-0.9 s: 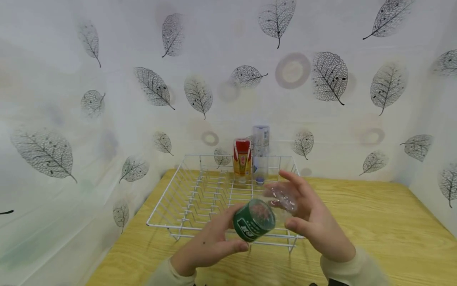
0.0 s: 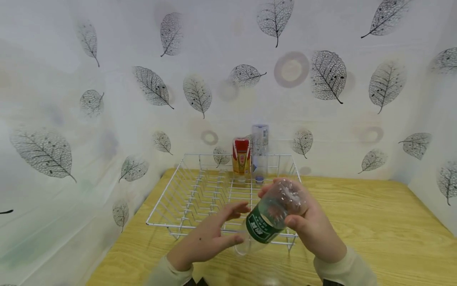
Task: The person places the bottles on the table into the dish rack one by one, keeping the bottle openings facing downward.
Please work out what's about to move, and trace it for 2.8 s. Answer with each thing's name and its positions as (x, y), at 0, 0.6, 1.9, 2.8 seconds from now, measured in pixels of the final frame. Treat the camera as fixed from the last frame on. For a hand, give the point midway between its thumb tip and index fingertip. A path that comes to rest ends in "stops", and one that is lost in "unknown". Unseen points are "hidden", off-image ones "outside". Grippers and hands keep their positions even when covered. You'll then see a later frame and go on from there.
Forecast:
clear plastic bottle with green label: (267, 218) (276, 216) (305, 170) (285, 153)
left hand: (246, 218) (198, 183) (166, 189) (165, 188)
right hand: (278, 197) (284, 191) (313, 143) (290, 133)

